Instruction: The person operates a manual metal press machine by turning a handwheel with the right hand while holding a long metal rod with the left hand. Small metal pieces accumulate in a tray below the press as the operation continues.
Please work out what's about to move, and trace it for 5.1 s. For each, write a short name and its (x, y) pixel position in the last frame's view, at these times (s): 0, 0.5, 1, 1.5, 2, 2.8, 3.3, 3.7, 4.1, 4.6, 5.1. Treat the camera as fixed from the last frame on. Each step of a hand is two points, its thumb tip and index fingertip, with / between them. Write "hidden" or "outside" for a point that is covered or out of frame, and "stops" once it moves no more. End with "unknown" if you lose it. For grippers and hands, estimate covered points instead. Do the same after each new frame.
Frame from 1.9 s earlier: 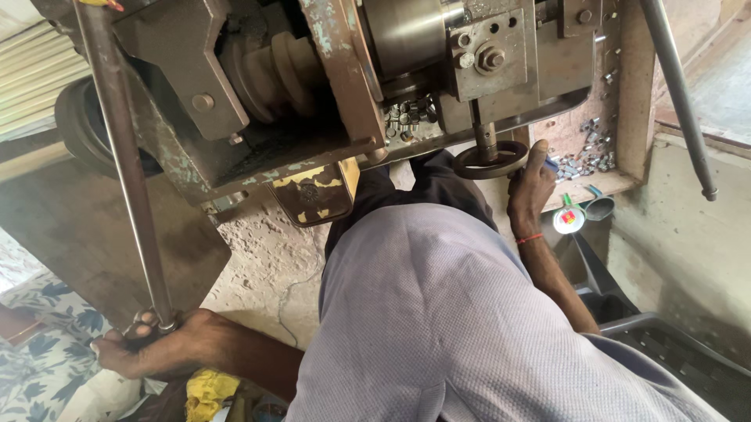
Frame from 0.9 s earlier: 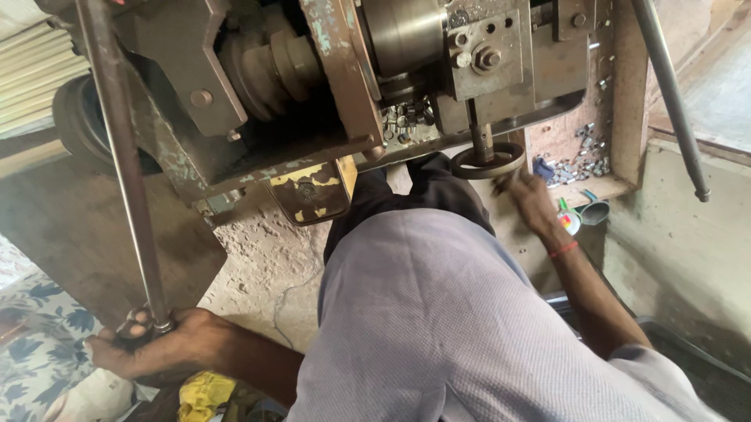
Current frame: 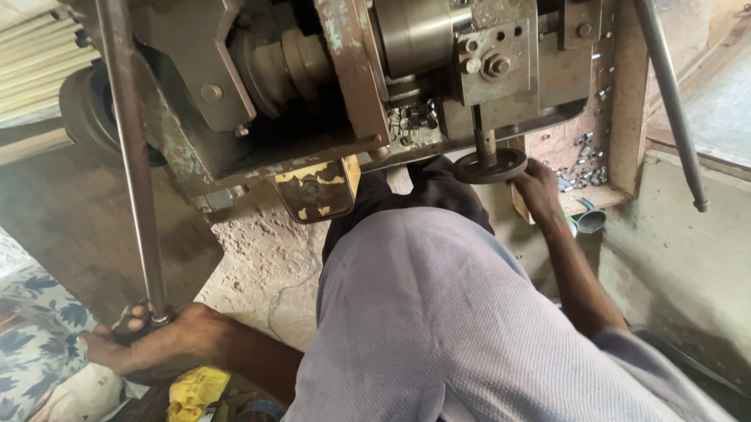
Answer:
left hand: (81, 346)/(104, 323) (81, 344)/(103, 322) (81, 345)/(103, 323) (85, 349)/(106, 324) (151, 323)/(108, 337) (84, 350)/(89, 322) (80, 347)/(94, 320) (77, 342)/(95, 324) (115, 344)/(122, 319) (122, 344)/(93, 337) (89, 348)/(103, 327)
right hand: (498, 178)/(497, 176) (539, 157)/(504, 165) (546, 153)/(513, 185) (511, 178)/(502, 182) (491, 174)/(488, 156) (534, 160)/(503, 164) (542, 158)/(511, 188) (501, 176)/(497, 179) (486, 170)/(477, 164) (442, 181)/(446, 181) (461, 185)/(464, 188)

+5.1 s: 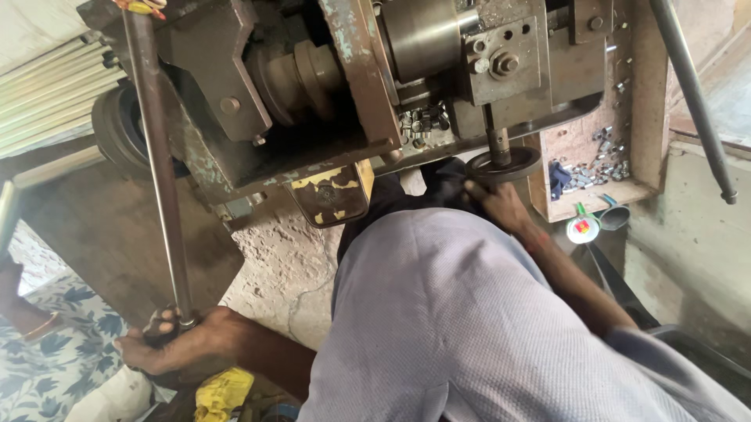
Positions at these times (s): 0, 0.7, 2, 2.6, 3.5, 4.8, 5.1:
left hand: (121, 351)/(134, 331) (125, 349)/(140, 328) (124, 345)/(139, 330) (120, 353)/(135, 322) (137, 352)/(122, 331) (123, 348)/(147, 331) (130, 355)/(142, 327)
right hand: (474, 186)/(477, 188) (564, 149)/(533, 184) (471, 181)/(466, 173) (526, 163)/(513, 185) (489, 162)/(486, 171) (522, 186)/(514, 188) (486, 188)/(484, 191)

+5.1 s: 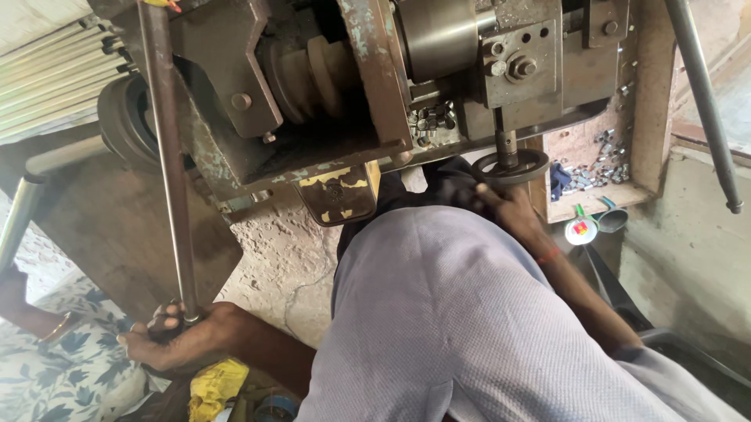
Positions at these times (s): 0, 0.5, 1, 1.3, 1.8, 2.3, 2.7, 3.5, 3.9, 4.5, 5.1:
left hand: (127, 351)/(139, 322) (143, 323)/(120, 326) (122, 349)/(130, 319) (128, 341)/(132, 320) (126, 341)/(135, 315) (135, 349)/(132, 318) (133, 350)/(127, 321) (131, 349)/(130, 322) (129, 340)/(127, 316) (141, 341)/(155, 316) (121, 347)/(126, 322)
right hand: (487, 186)/(485, 190) (569, 154)/(533, 190) (570, 150)/(534, 186) (557, 161)/(528, 165) (532, 181)/(523, 191) (493, 174)/(487, 169) (495, 170)/(503, 164) (569, 147)/(538, 184) (482, 173)/(485, 178) (511, 170)/(505, 159) (482, 180)/(485, 169)

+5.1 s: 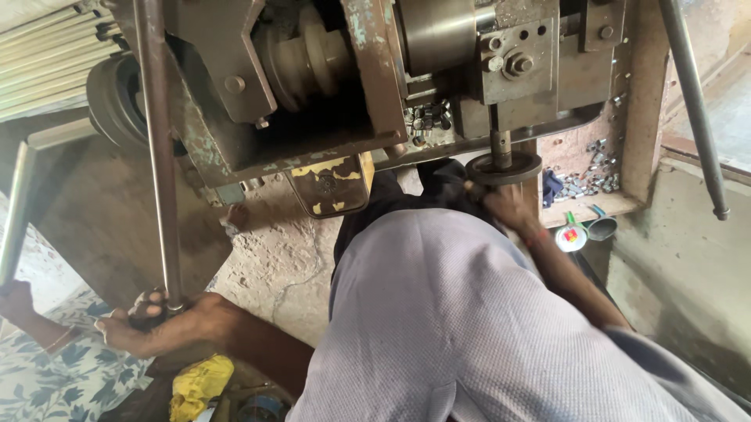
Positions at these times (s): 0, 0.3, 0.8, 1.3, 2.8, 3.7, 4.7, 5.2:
left hand: (108, 337)/(113, 312) (112, 336)/(114, 311) (140, 325)/(115, 310) (133, 334)/(110, 315) (113, 333)/(118, 307) stops
right hand: (479, 180)/(482, 169) (553, 155)/(518, 158) (549, 156)/(518, 183) (528, 186)/(513, 193) (568, 152)/(518, 167) (499, 194)/(494, 195) (499, 174)/(486, 187) (566, 151)/(531, 183)

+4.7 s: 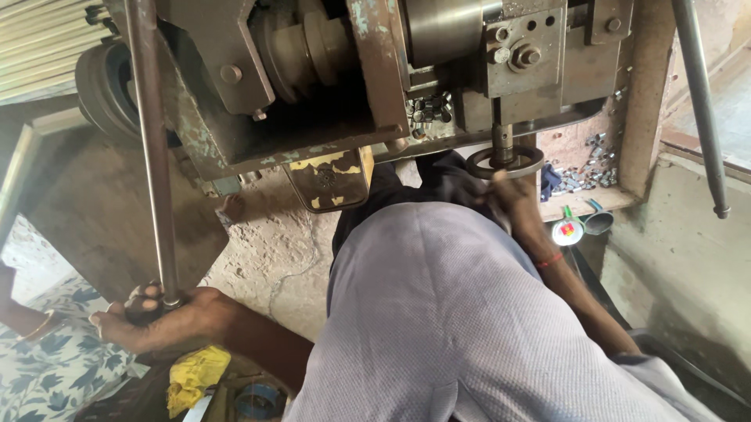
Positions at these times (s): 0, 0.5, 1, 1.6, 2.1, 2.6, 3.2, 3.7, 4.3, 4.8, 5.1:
left hand: (103, 324)/(117, 303) (103, 328)/(121, 304) (136, 309)/(109, 312) (120, 327)/(133, 306) (107, 330)/(113, 305) (101, 322)/(120, 304) (145, 298)/(113, 315) (149, 293)/(116, 309) (106, 331)/(119, 309) (99, 322)/(117, 307) (107, 321)/(123, 308)
right hand: (501, 173)/(488, 186) (570, 151)/(533, 183) (472, 175)/(472, 172) (508, 172)/(500, 156) (501, 168)/(499, 158) (565, 149)/(522, 152) (487, 170)/(485, 172) (475, 173)/(480, 166) (517, 163)/(512, 156) (559, 150)/(519, 152) (562, 145)/(520, 153)

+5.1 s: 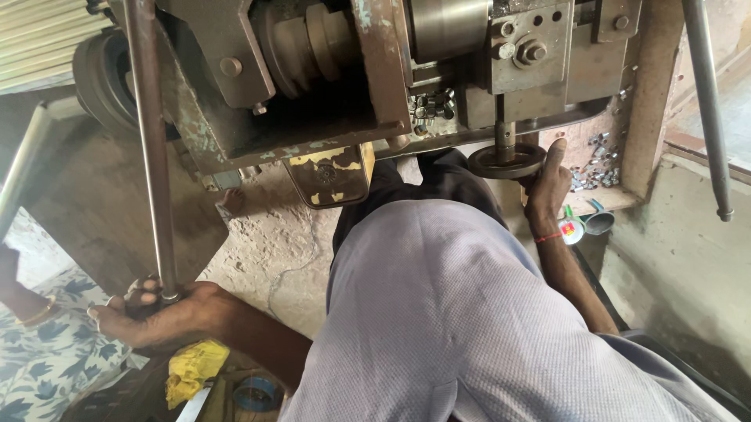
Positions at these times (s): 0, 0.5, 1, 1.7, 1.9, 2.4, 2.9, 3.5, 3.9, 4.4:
left hand: (104, 315)/(120, 302) (106, 325)/(112, 299) (111, 321)/(129, 300) (103, 314)/(119, 300) (100, 315)/(117, 302) (109, 322)/(121, 300) (103, 321)/(104, 297) (98, 324)/(114, 298) stops
right hand: (565, 141)/(523, 149) (526, 159)/(522, 157) (507, 168)/(493, 158) (510, 166)/(496, 183) (563, 147)/(521, 151) (573, 142)/(531, 173) (529, 165)/(522, 165) (477, 175)/(482, 175) (479, 174)/(479, 165) (566, 145)/(523, 150)

